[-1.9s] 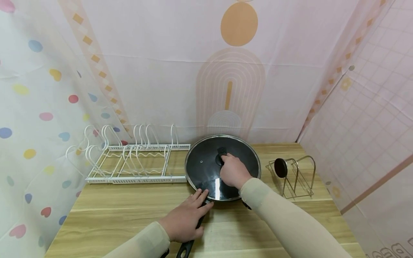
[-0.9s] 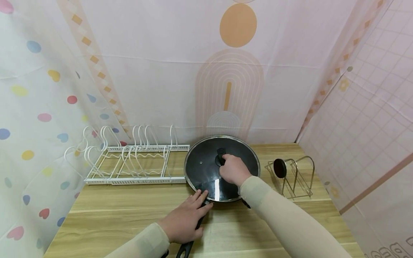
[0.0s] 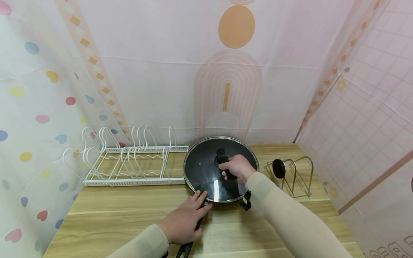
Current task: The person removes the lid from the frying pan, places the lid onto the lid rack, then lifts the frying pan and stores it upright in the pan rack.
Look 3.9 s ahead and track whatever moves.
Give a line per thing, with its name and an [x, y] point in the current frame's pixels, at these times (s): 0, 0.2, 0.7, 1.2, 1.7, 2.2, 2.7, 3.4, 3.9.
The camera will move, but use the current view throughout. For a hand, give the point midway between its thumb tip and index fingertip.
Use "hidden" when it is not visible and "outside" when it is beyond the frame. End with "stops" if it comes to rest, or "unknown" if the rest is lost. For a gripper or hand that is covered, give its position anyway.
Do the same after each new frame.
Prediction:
glass lid with black handle: [221, 169] [221, 169] [226, 165] [230, 159] [233, 156] [236, 153] [241, 150] [251, 148] [257, 147]
right hand: [212, 163] [210, 166] [213, 162] [218, 157] [221, 155] [223, 152] [228, 151] [236, 149] [242, 149]

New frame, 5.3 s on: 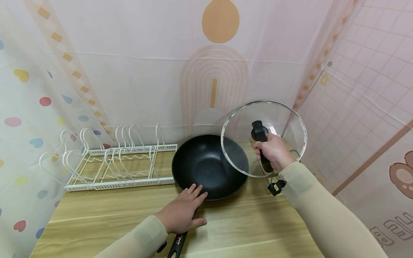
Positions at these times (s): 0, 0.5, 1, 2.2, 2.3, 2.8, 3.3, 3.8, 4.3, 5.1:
glass lid with black handle: [263, 139] [268, 138] [272, 138] [283, 137] [284, 136] [288, 135] [294, 132] [298, 130] [300, 128] [306, 125]
right hand: [246, 142] [250, 142] [253, 142] [262, 140] [263, 140] [265, 139] [269, 137] [273, 134] [276, 132] [279, 132]

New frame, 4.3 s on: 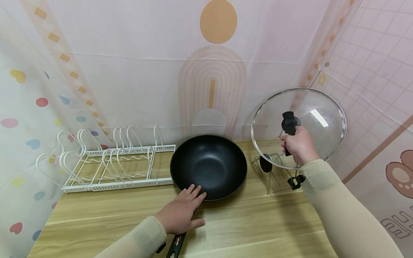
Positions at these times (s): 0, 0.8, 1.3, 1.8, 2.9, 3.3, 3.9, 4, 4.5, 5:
glass lid with black handle: [298, 128] [303, 125] [306, 124] [308, 126] [307, 128] [306, 130] stops

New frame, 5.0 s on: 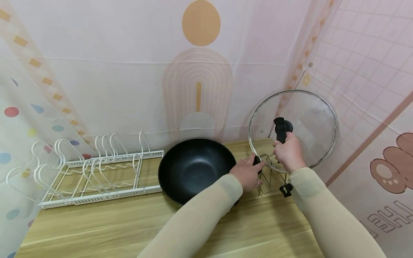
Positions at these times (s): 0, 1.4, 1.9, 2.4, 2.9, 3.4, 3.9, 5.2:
glass lid with black handle: [293, 131] [290, 132] [289, 134] [287, 135] [286, 137] [285, 138] [284, 140] [283, 145]
metal wire lid rack with black knob: [270, 174] [265, 172] [264, 171] [263, 171] [262, 171] hidden hidden hidden
right hand: [268, 137] [265, 138] [264, 141] [263, 142] [262, 144] [260, 146] [261, 148] [260, 152]

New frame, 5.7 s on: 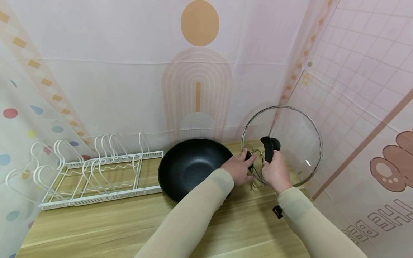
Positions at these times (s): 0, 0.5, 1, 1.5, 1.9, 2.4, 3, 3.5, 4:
right hand: [259, 154] [258, 156] [258, 158] [258, 160] [258, 160] [258, 160] [254, 161] stops

